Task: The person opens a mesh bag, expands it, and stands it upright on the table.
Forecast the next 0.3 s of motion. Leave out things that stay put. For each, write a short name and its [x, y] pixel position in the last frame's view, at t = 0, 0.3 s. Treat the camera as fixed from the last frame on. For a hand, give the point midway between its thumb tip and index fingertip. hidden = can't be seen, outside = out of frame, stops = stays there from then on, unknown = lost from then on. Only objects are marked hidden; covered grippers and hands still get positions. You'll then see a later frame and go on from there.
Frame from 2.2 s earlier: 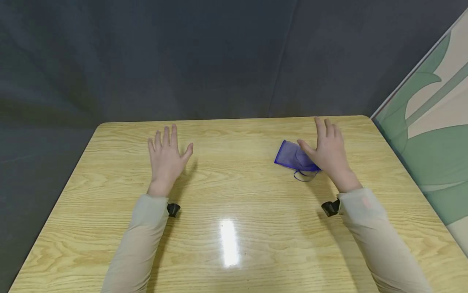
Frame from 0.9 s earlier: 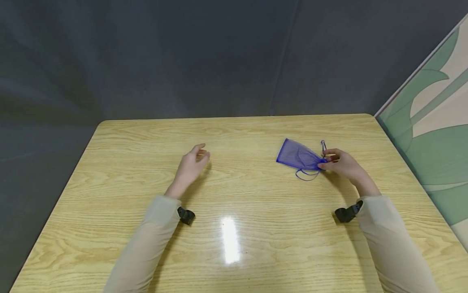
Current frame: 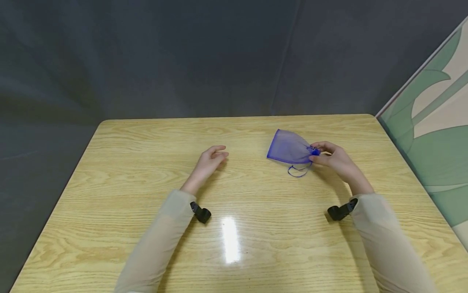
blue mesh drawstring bag: [290, 148] [276, 157]
right hand: [315, 152] [305, 148]

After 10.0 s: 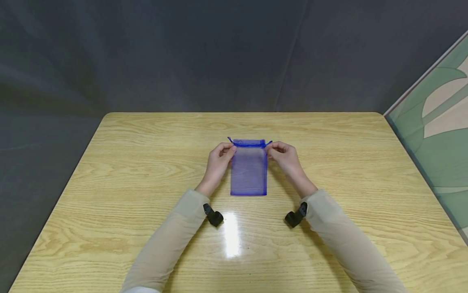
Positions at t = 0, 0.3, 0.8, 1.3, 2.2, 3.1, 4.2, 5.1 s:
blue mesh drawstring bag: [249, 168] [251, 167] [249, 166] [249, 166] [252, 166] [249, 161] [248, 157] [247, 154]
left hand: [241, 147] [241, 146] [239, 145] [240, 145] [244, 155] stops
right hand: [272, 149] [274, 148] [271, 147] [269, 147] [273, 147] [264, 159] stops

